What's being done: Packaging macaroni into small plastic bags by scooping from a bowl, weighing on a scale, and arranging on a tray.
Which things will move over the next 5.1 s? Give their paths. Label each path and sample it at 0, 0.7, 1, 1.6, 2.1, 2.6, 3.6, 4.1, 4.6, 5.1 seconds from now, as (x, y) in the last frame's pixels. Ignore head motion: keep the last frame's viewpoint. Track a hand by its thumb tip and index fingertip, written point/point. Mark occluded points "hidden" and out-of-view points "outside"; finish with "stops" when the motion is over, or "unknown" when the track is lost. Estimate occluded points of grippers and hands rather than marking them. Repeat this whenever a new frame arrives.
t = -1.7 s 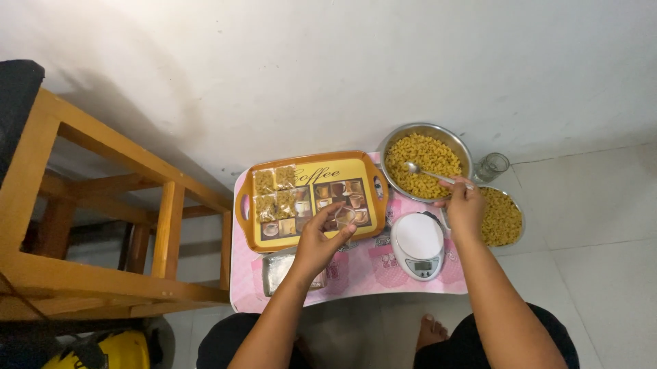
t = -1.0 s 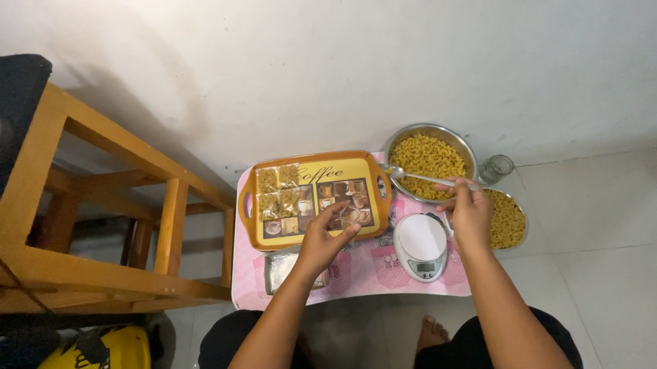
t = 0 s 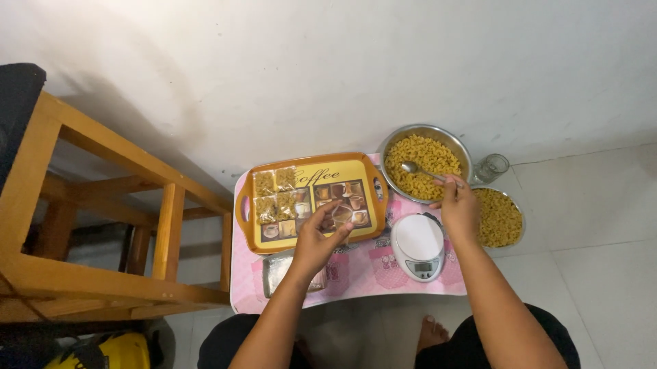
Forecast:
long metal spoon: (431, 175) (433, 175) (428, 176) (409, 191) (429, 178) (434, 177) (393, 208) (437, 176) (431, 180) (436, 178)
right hand: (450, 181)/(443, 179) (462, 184)/(452, 179) (460, 181)/(448, 178) (434, 196)/(422, 192) (447, 184)/(439, 182) (461, 185)/(453, 180) (421, 207)/(406, 206) (459, 182)/(449, 179) (450, 185)/(441, 182) (462, 185)/(452, 180)

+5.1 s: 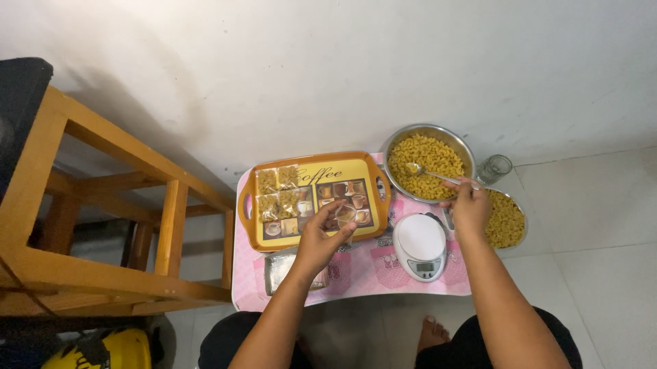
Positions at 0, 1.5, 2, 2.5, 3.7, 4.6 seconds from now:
long metal spoon: (440, 177) (441, 175) (433, 181) (438, 179) (394, 215) (447, 179)
left hand: (355, 228)/(344, 202) (354, 228)/(345, 203) (357, 233)/(346, 206) (359, 233)/(348, 207) (358, 230)/(345, 205) (338, 215)/(338, 197)
right hand: (466, 185)/(456, 180) (460, 180)/(451, 178) (455, 187)/(446, 183) (462, 186)/(455, 182) (415, 217)/(405, 215) (466, 183)/(458, 179)

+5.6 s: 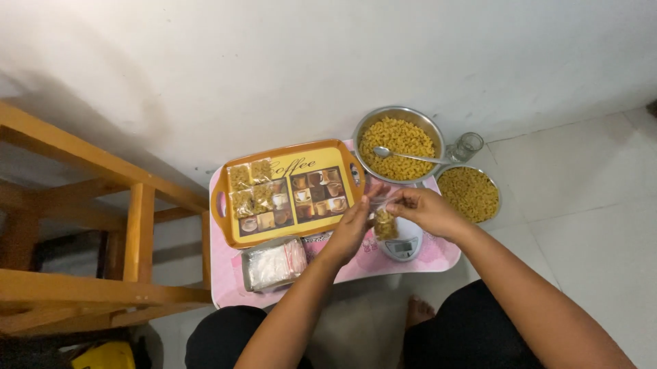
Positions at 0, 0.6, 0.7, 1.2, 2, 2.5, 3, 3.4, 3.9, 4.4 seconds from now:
small clear plastic zip bag: (384, 220) (398, 216) (399, 217) (396, 216) (396, 216) (397, 216) (385, 230) (375, 245) (371, 247) (345, 219)
left hand: (365, 193)/(382, 183) (387, 212)/(387, 209) (386, 212)/(386, 207) (370, 197)/(361, 189) (380, 201)/(371, 193) (386, 209)/(385, 195) (383, 253)/(382, 210) (374, 272)/(376, 232) (374, 275)/(375, 236) (358, 237)/(347, 209)
right hand: (390, 210)/(390, 204) (404, 207)/(404, 204) (401, 208)/(402, 204) (416, 192)/(422, 194) (418, 191)/(425, 195) (411, 211)/(408, 200) (394, 218)/(392, 221) (380, 236)/(382, 238) (377, 238)/(375, 240) (424, 165)/(429, 153)

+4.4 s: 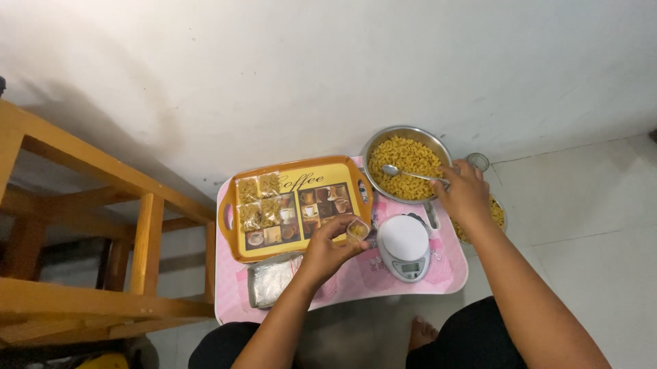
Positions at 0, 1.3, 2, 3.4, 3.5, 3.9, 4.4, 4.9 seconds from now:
small clear plastic zip bag: (356, 232) (345, 222) stops
left hand: (370, 250)/(360, 221) (358, 236)/(340, 209) (358, 233)/(341, 210) (351, 231)/(335, 211) stops
right hand: (435, 181)/(440, 170) (446, 172)/(443, 171) (437, 172)/(428, 172) (446, 173)/(443, 171) (446, 173)/(443, 171) (444, 173)/(441, 171) stops

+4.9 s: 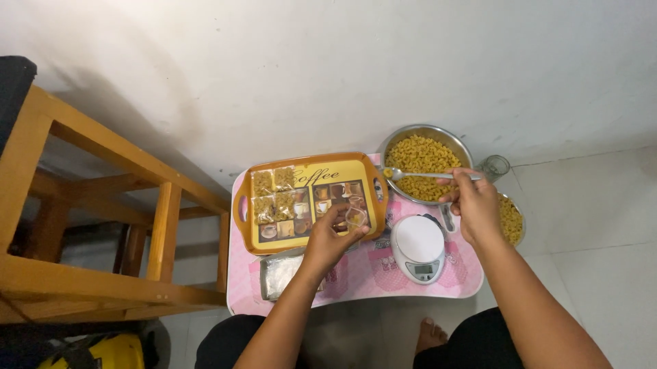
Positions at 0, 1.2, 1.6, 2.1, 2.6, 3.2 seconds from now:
long metal spoon: (429, 175) (435, 173) (438, 170) (403, 199) (445, 169) (437, 173)
small clear plastic zip bag: (355, 219) (356, 220) (357, 219) (356, 219) (350, 223) (376, 225)
left hand: (367, 230)/(351, 207) (368, 231)/(353, 209) (369, 231)/(353, 209) (368, 230)/(352, 208) (351, 217)/(352, 200) (369, 221)/(388, 211)
right hand: (461, 171)/(452, 171) (457, 173)/(450, 171) (463, 171)/(457, 170) (425, 191)/(416, 192) (465, 173)/(461, 170) (442, 201)/(446, 186)

